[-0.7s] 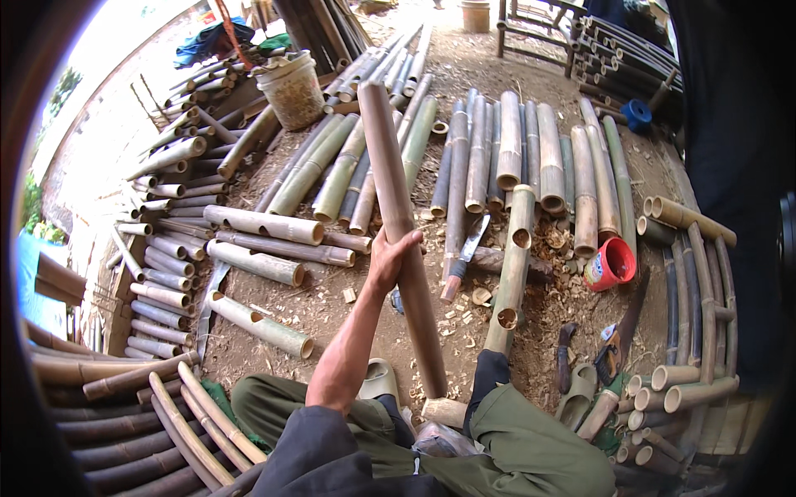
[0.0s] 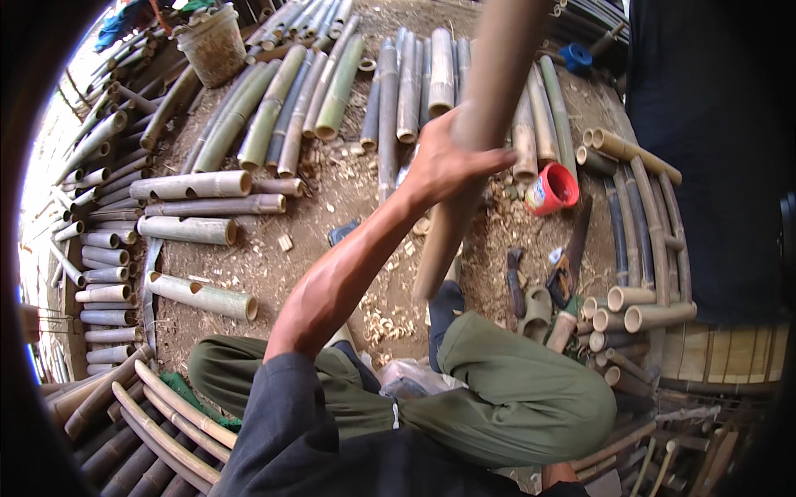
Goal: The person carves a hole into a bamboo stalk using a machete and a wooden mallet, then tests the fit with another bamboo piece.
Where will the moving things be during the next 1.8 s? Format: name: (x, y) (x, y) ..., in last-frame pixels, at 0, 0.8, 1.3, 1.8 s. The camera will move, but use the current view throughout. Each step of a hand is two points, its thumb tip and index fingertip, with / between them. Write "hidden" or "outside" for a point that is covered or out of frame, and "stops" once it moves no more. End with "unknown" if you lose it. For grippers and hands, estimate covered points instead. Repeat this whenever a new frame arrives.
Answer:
brown bamboo pole: (473, 143) (570, 210) (584, 212) (573, 205)
left hand: (509, 160)/(485, 125) (563, 241)/(566, 188) (561, 246)/(570, 197) (550, 248)/(563, 199)
right hand: (520, 363)/(531, 343) (720, 376)/(736, 332) unknown

